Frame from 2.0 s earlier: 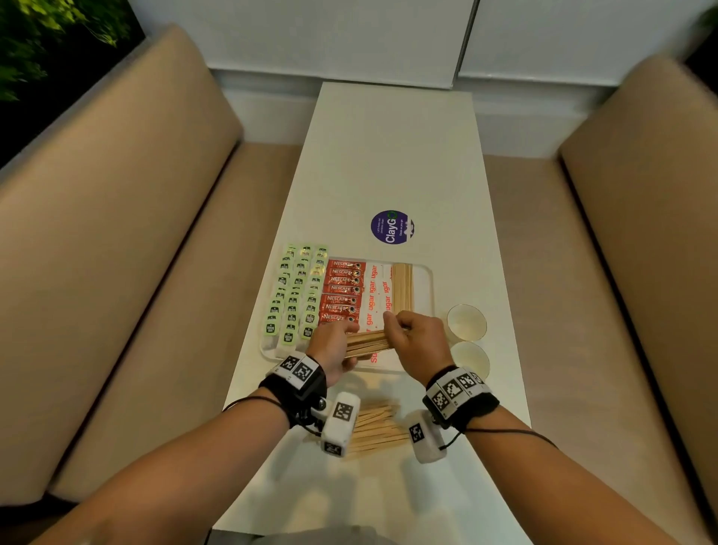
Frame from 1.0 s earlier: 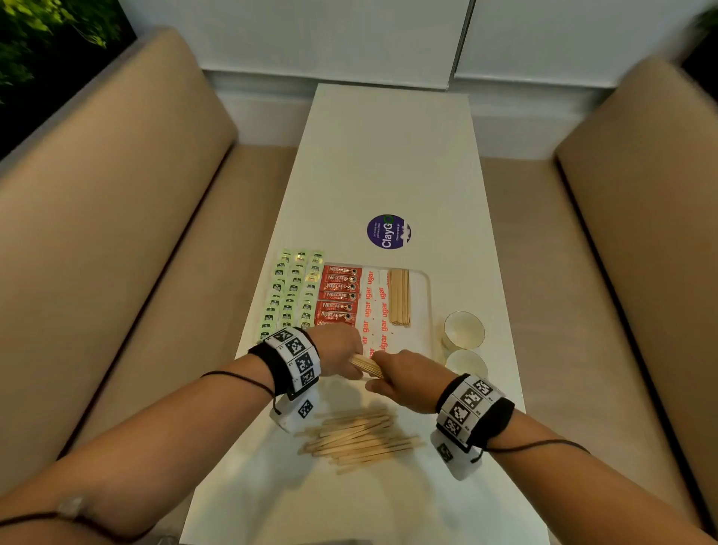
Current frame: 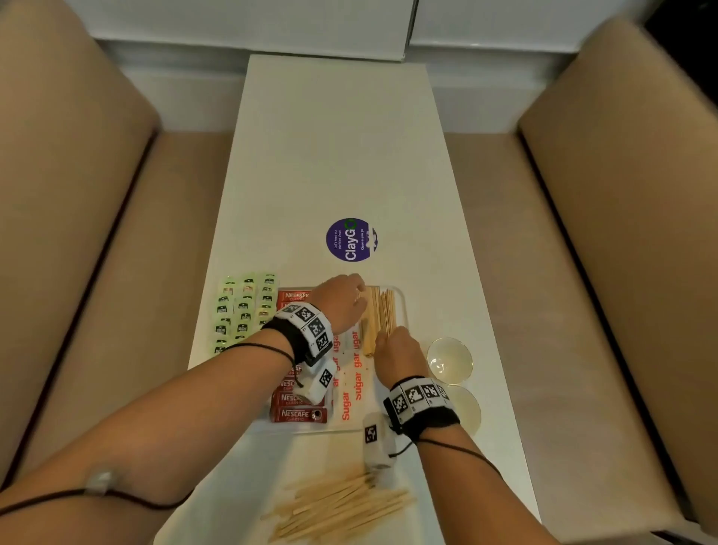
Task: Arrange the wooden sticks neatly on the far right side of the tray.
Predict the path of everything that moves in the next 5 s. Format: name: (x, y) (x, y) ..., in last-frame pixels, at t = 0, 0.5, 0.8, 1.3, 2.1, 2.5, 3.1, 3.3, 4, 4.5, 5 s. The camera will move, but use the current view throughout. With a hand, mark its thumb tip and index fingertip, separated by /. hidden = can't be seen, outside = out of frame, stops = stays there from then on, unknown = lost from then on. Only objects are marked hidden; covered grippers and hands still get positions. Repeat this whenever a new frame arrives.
bundle of wooden stir sticks: (372, 323) (380, 313) (383, 311) (382, 319) (383, 303) (382, 305) (382, 318) (389, 322) stops
left hand: (365, 296)/(363, 286) (374, 325)/(380, 293) (373, 322)/(381, 299) (366, 331)/(367, 297) (373, 340)/(377, 296) (375, 345)/(375, 297) (369, 357)/(372, 298) (372, 356)/(383, 303) (381, 356)/(395, 312) stops
right hand: (383, 329)/(386, 345) (388, 323)/(396, 330) (387, 326)/(393, 328) (409, 295)/(410, 306) (382, 310)/(385, 313) (379, 314)/(386, 319) (398, 320)/(391, 312) (392, 378)/(380, 376) (380, 368)/(384, 369) (379, 370)/(387, 380) (386, 365)/(392, 375)

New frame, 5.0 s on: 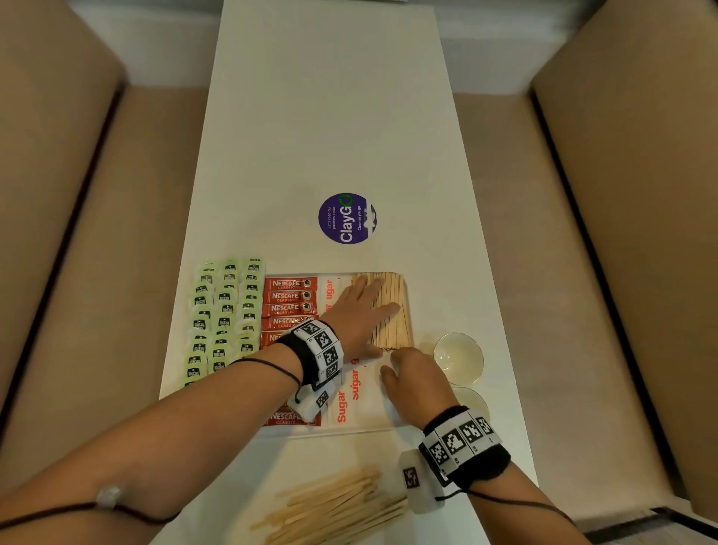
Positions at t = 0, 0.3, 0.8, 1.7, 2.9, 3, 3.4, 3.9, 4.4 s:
bundle of wooden stir sticks: (331, 507) (331, 507) (331, 507) (335, 501) (334, 511) (334, 511) (337, 513) (336, 517) (339, 470)
left hand: (380, 353)/(396, 303) (373, 357)/(385, 297) (336, 493)/(333, 445) (317, 520)/(316, 504) (316, 528)/(312, 521) (316, 525)/(311, 519) (317, 530)/(317, 519) (338, 541)/(324, 526) (328, 499)/(317, 516)
right hand: (386, 364)/(393, 376) (380, 375)/(379, 357) (366, 492)/(357, 448) (349, 510)/(351, 492) (352, 521)/(351, 499) (354, 518)/(352, 500) (351, 520)/(353, 505) (342, 528)/(355, 509) (350, 471)/(363, 454)

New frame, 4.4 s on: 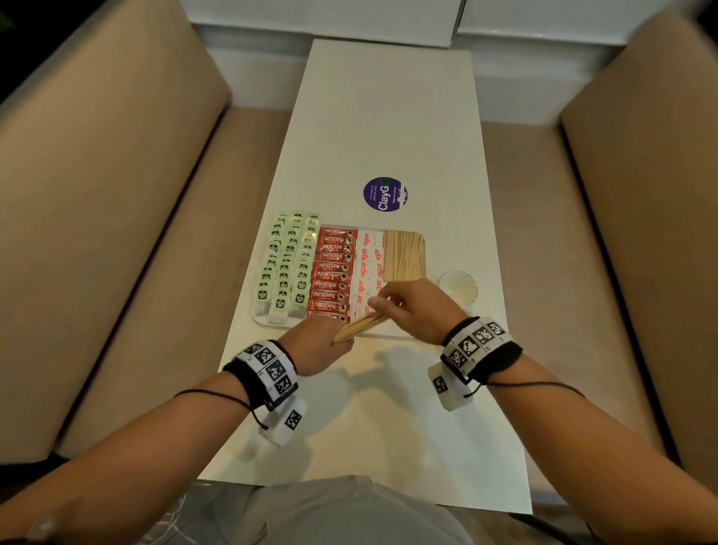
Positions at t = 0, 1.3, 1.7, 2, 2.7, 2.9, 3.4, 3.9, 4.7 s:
bundle of wooden stir sticks: (361, 325) (369, 317) (363, 299) (358, 304) (364, 311) (363, 329) (367, 322) (383, 301) (391, 295)
left hand: (352, 339)/(344, 347) (380, 332)/(377, 303) (334, 257)/(352, 289) (344, 265)/(355, 289) (357, 291)/(337, 315) (364, 308)/(339, 321) (373, 284)/(356, 293) (396, 269)/(381, 278) (381, 291)/(380, 286)
right hand: (369, 300)/(379, 309) (371, 292)/(382, 315) (392, 274)/(402, 305) (374, 280)/(372, 307) (373, 294)/(389, 327) (352, 339)/(360, 340) (354, 319)/(369, 337) (372, 296)/(391, 311) (385, 289)/(396, 304)

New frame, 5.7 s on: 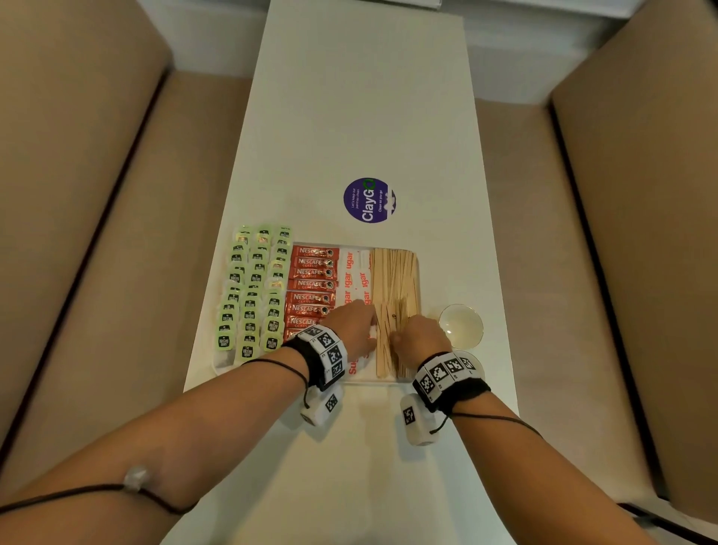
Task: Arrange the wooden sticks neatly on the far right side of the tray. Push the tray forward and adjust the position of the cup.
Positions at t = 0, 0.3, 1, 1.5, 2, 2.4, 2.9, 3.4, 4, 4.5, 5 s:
left hand: (375, 338)/(373, 323) (376, 337)/(373, 320) (382, 345)/(378, 329) (381, 342)/(378, 327) (382, 330)/(379, 313) (383, 319)/(382, 292) (355, 304)/(371, 284) (375, 301)/(373, 281) (361, 296)/(358, 274) (275, 322)/(259, 301) (248, 353)/(207, 329)
right hand: (397, 332)/(404, 344) (416, 335)/(411, 340) (414, 345)/(411, 347) (396, 350)/(401, 343) (400, 358)/(395, 345) (391, 354)/(390, 344) (391, 348)/(393, 339) (383, 345)/(387, 335) (388, 343)/(396, 319) (381, 361)/(410, 332) (378, 365)/(411, 338)

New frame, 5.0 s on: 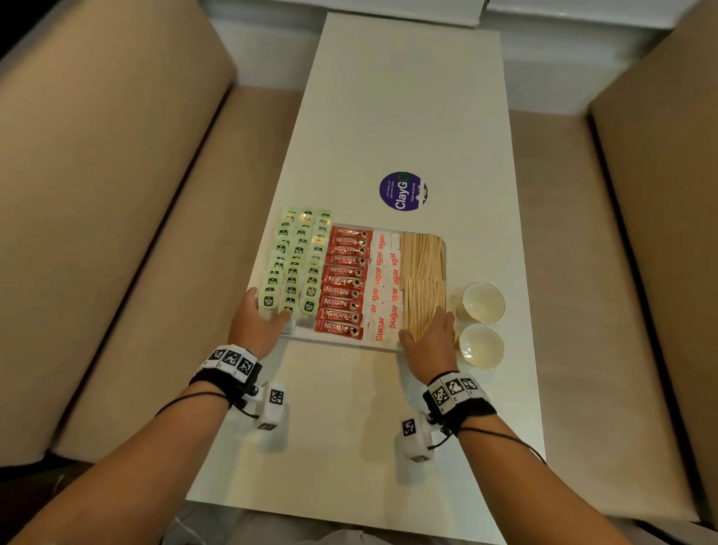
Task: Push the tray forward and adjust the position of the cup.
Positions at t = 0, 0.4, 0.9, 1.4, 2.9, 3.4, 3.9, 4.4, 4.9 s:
white tray of sachets and creamers: (353, 284) (342, 292) (338, 303) (335, 298) (357, 210) (351, 222) (349, 222) (348, 219) (351, 212)
left hand: (289, 311)/(256, 289) (274, 310)/(256, 303) (264, 312)/(253, 312) (253, 312)/(250, 305) (285, 214)/(277, 219) (294, 221)/(278, 223) (288, 250)/(278, 231) (287, 257)/(282, 232) (289, 249)/(285, 224)
right hand: (402, 333)/(435, 313) (406, 333)/(429, 323) (398, 327)/(425, 326) (396, 338)/(426, 318) (413, 243)/(448, 221) (395, 242)/(426, 237) (389, 277)/(423, 264) (406, 274)/(421, 267) (409, 266)/(421, 257)

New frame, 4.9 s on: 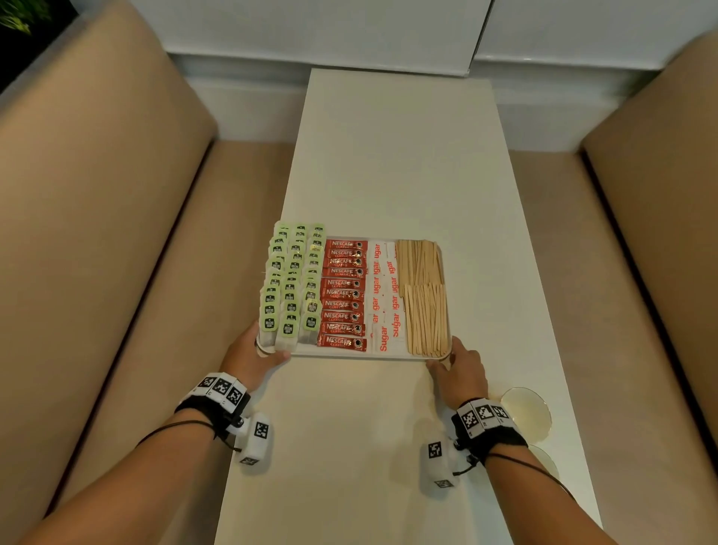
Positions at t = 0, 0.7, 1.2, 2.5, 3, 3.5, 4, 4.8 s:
white paper cup: (542, 462) (542, 462) hidden (509, 472) (449, 427) (421, 356) (435, 315) (469, 280)
white paper cup: (524, 414) (524, 414) (524, 414) (524, 414) (516, 413) (479, 372) stops
left hand: (289, 355)/(283, 324) (289, 352)/(281, 327) (275, 343)/(259, 324) (543, 536)/(522, 461) (480, 476)/(448, 410) (448, 394)/(422, 338) (456, 345)/(438, 296) (478, 305)/(469, 264)
right hand: (428, 360)/(439, 346) (427, 359)/(442, 350) (451, 356)/(463, 335) (551, 482)/(562, 507) (509, 444)/(516, 380) (473, 396)/(480, 341) (478, 353)/(480, 313) (495, 283)/(485, 278)

